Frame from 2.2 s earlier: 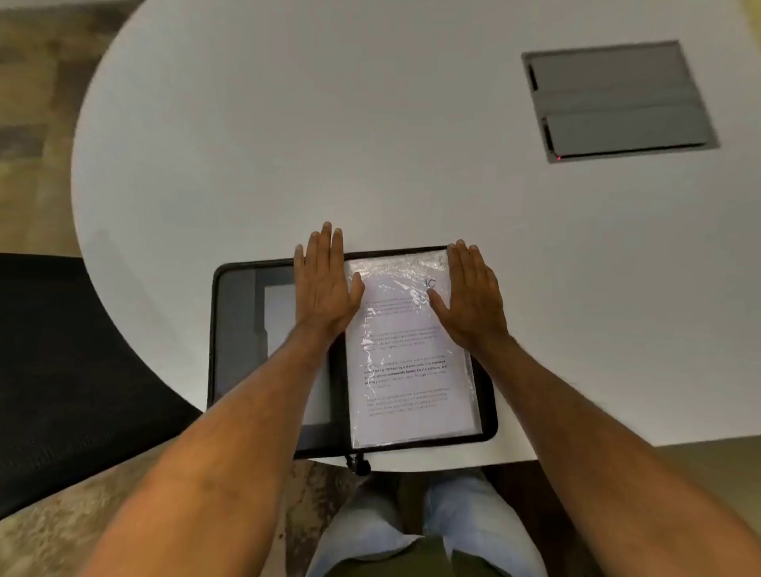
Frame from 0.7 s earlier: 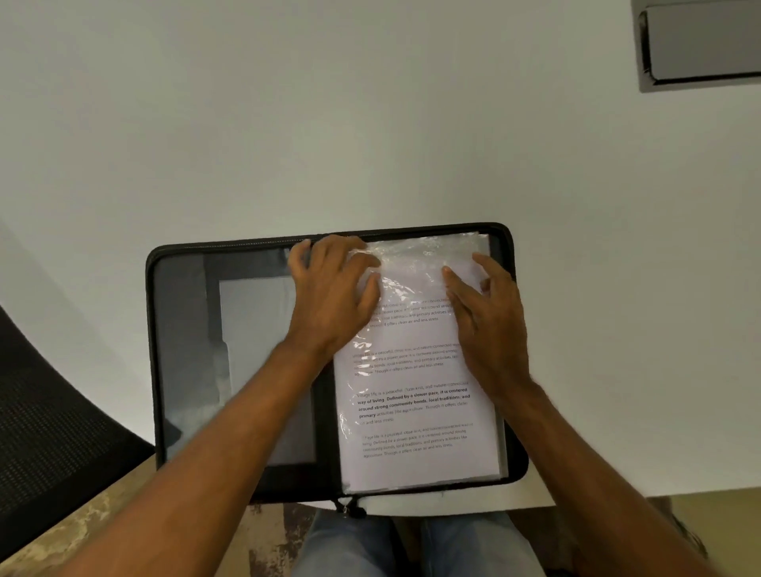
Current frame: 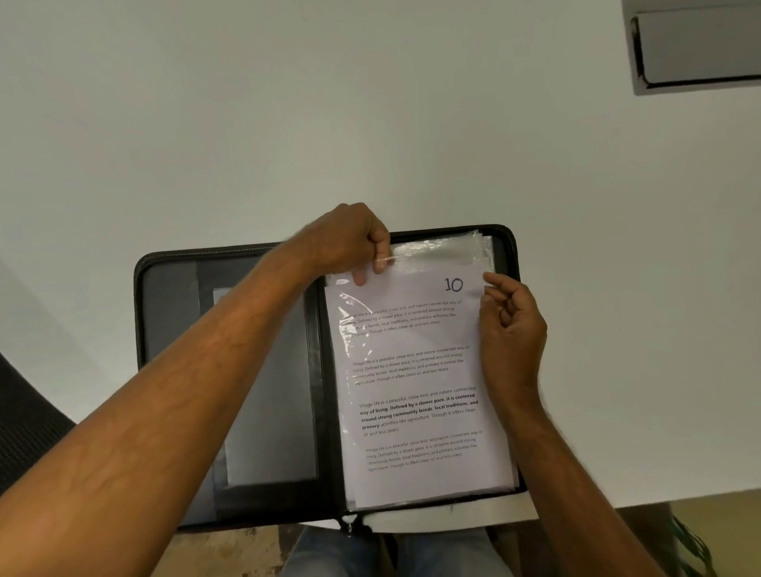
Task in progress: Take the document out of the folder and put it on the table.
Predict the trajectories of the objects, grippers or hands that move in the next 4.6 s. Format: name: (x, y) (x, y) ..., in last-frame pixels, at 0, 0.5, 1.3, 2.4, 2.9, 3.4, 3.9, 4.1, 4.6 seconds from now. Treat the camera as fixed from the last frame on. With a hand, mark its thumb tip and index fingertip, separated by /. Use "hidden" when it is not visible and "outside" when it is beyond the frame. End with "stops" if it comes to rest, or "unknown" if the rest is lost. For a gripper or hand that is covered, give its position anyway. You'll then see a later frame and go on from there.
printed sheet numbered 10: (416, 381) (417, 377) (404, 251) (384, 129) (412, 128) stops
clear plastic sleeve: (416, 375) (418, 377) (416, 371) (414, 365) (416, 364) (382, 385) (239, 406) (248, 390) (252, 391)
left hand: (368, 258)/(382, 272) (406, 278)/(398, 277) (353, 160)/(332, 135) (325, 87)/(317, 100) (342, 160)/(324, 133) (342, 322)/(346, 300) (155, 362)/(227, 345) (169, 361)/(202, 366) (174, 375)/(162, 381)
right hand: (490, 299)/(489, 277) (488, 297)/(489, 277) (475, 301)/(473, 293) (470, 303)/(468, 297) (476, 300)/(475, 291) (407, 337)/(386, 336) (223, 430)/(227, 364) (233, 425)/(227, 369) (370, 338)/(388, 285)

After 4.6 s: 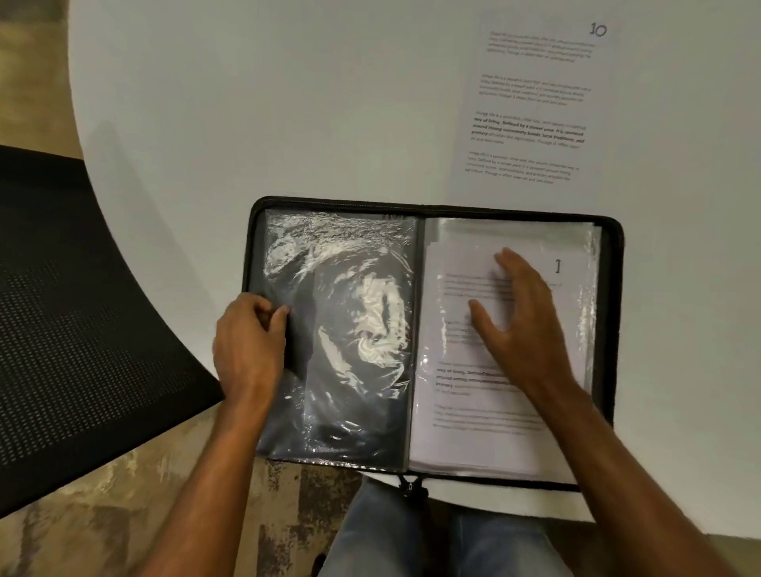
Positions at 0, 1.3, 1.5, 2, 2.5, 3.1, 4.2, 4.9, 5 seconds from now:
printed sheet numbered 1: (499, 355) (510, 365) (511, 365) (513, 357) (529, 241) (516, 229) (530, 108) stops
clear plastic sleeve: (502, 347) (548, 353) (549, 352) (546, 343) (527, 334) (522, 328) (530, 332) (350, 334) (343, 334)
left hand: (284, 305)/(272, 309) (468, 232)/(502, 248) (508, 254)/(517, 246) (520, 250)/(520, 244) (545, 115)/(542, 110) (471, 159)/(474, 156) (454, 173)/(465, 161) (259, 265)/(338, 290) (247, 274)/(318, 300)
right hand: (472, 305)/(501, 256) (591, 282)/(602, 259) (597, 281)/(605, 265) (595, 280)/(603, 262) (579, 292)/(579, 280) (582, 290)/(583, 276) (584, 309)/(568, 310) (362, 310)/(341, 288) (339, 318)/(327, 288)

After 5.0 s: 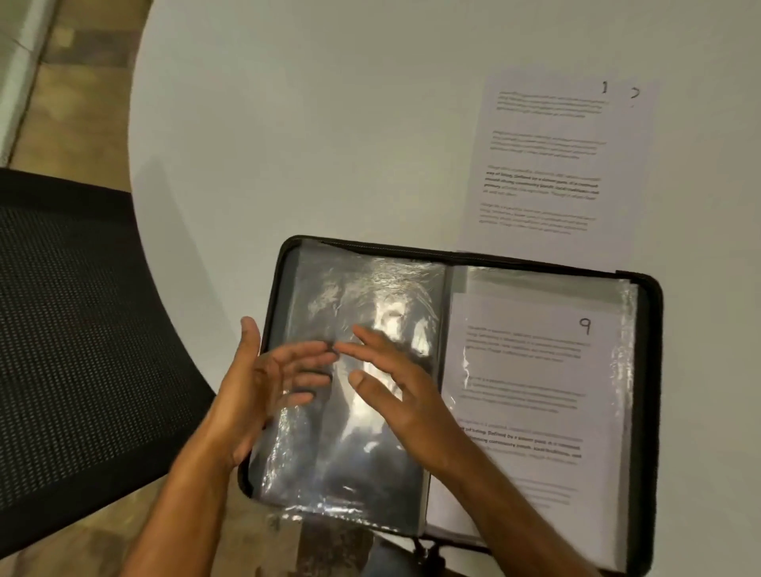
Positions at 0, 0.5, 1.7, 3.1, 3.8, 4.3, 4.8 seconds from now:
printed sheet numbered 9: (531, 416) (531, 416) (531, 416) (517, 431) (540, 325) (530, 317) (531, 249)
clear plastic sleeve: (351, 390) (351, 386) (333, 383) stops
clear plastic sleeve: (534, 408) (534, 408) (535, 418) (524, 426) (524, 422) (520, 415) (515, 413)
left hand: (258, 322)/(327, 349) (290, 358)/(293, 371) (506, 298)/(511, 282) (523, 314)/(528, 307) (548, 203)/(549, 207) (493, 229)/(482, 221) (474, 181)/(467, 191)
right hand: (348, 375)/(336, 341) (384, 379)/(386, 334) (583, 355)/(605, 316) (632, 357)/(625, 350) (608, 369)/(609, 354) stops

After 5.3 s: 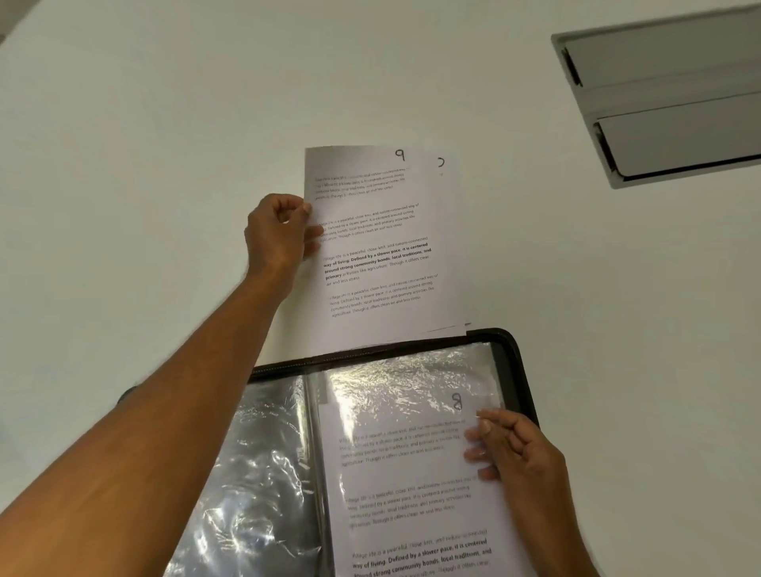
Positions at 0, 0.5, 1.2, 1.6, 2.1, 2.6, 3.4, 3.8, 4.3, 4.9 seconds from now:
printed sheet numbered 8: (416, 506) (416, 506) (416, 506) (416, 506) (416, 506) (416, 506) (417, 534) (418, 534) (414, 463) (395, 364)
clear plastic sleeve: (416, 488) (424, 494) (300, 538) (263, 520) (260, 513) (236, 524) stops
clear plastic sleeve: hidden hidden (409, 514) (409, 514) (409, 514) (409, 514) (419, 531) (418, 531) (423, 530) (417, 508)
left hand: (304, 207)/(303, 205) (291, 305)/(297, 291) (174, 468)/(239, 460) (128, 511)/(161, 507) (181, 527)/(145, 496) (331, 439)/(315, 400) (332, 395)/(372, 400) (394, 404)/(402, 385) (390, 345)/(387, 345) (331, 271)/(300, 239)
right hand: (486, 427)/(479, 418) (464, 432)/(453, 432) (214, 517)/(211, 480) outside/(161, 527) (357, 445)/(359, 409) (439, 414)/(457, 368) (478, 437)/(481, 403) (484, 442)/(476, 419) (477, 447)/(483, 419) (475, 437)/(468, 416)

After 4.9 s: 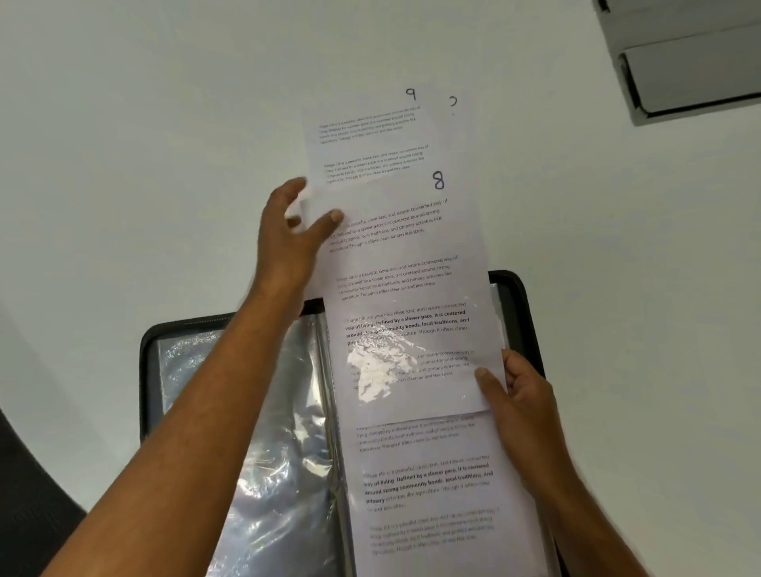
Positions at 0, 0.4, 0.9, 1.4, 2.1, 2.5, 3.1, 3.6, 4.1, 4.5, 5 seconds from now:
printed sheet numbered 8: (404, 303) (406, 299) (395, 235) (380, 175) stops
printed sheet numbered 2: (438, 500) (438, 500) (438, 500) (438, 500) (438, 500) (438, 500) (438, 500) (438, 500) (438, 500) (426, 457) (425, 461)
clear plastic sleeve: (423, 434) (423, 435) (421, 427) (423, 421) (399, 439) (289, 489) (263, 455) (266, 452) (257, 452) stops
left hand: (342, 208)/(310, 177) (334, 284)/(328, 302) (316, 194)/(320, 196) (305, 156)/(306, 152) (312, 366)/(310, 344) (206, 400)/(267, 396) (178, 445)/(188, 466) (195, 447)/(154, 428) (346, 360)/(337, 321) (343, 332)/(373, 343) (392, 331)/(404, 322)
right hand: (481, 371)/(475, 353) (484, 373)/(479, 354) (485, 373)/(486, 351) (484, 368)/(486, 348) (441, 375)/(411, 389) (276, 422)/(251, 422) (217, 489)/(209, 442) (424, 370)/(449, 319) (461, 361)/(454, 330) (480, 380)/(500, 334) (492, 386)/(490, 373)

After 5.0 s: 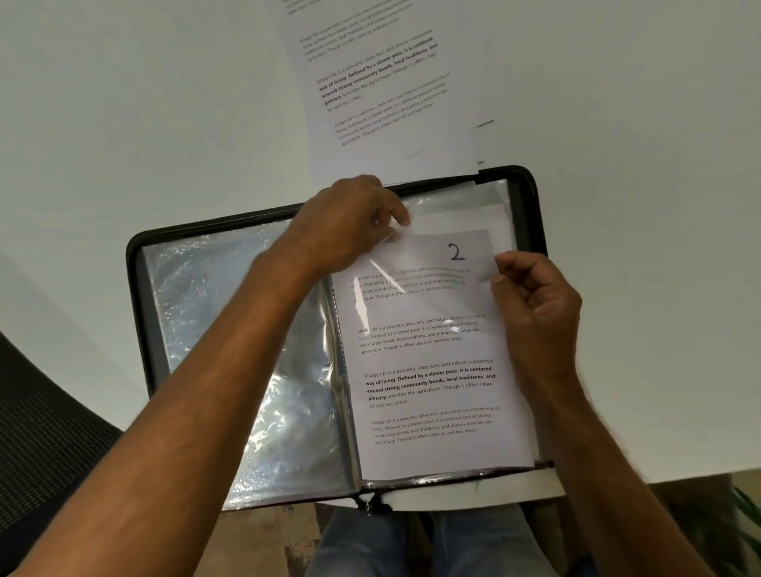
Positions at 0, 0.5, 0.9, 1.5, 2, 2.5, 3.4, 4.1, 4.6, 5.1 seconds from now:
printed sheet numbered 2: (428, 355) (422, 320) (416, 227) (412, 212) (400, 139) (375, 52) (374, 60) stops
clear plastic sleeve: (428, 347) (432, 343) (435, 347) (432, 335) (428, 330) (434, 318) (399, 313) (249, 367) (247, 366) (242, 361)
left hand: (393, 228)/(406, 220) (388, 196)/(391, 197) (368, 92)/(375, 90) (336, 181)/(322, 175) (320, 104)/(316, 130) (297, 23)/(297, 41) (312, 267)/(321, 260) (126, 327)/(213, 322) (193, 343)/(182, 338) (337, 286)/(321, 250)
right hand: (498, 279)/(497, 266) (493, 280)/(498, 257) (489, 288)/(494, 269) (490, 278)/(489, 260) (488, 286)/(490, 269) (488, 281)/(489, 265) (432, 262)/(411, 275) (217, 325)/(206, 321) (329, 308)/(323, 262) (451, 252)/(481, 206)

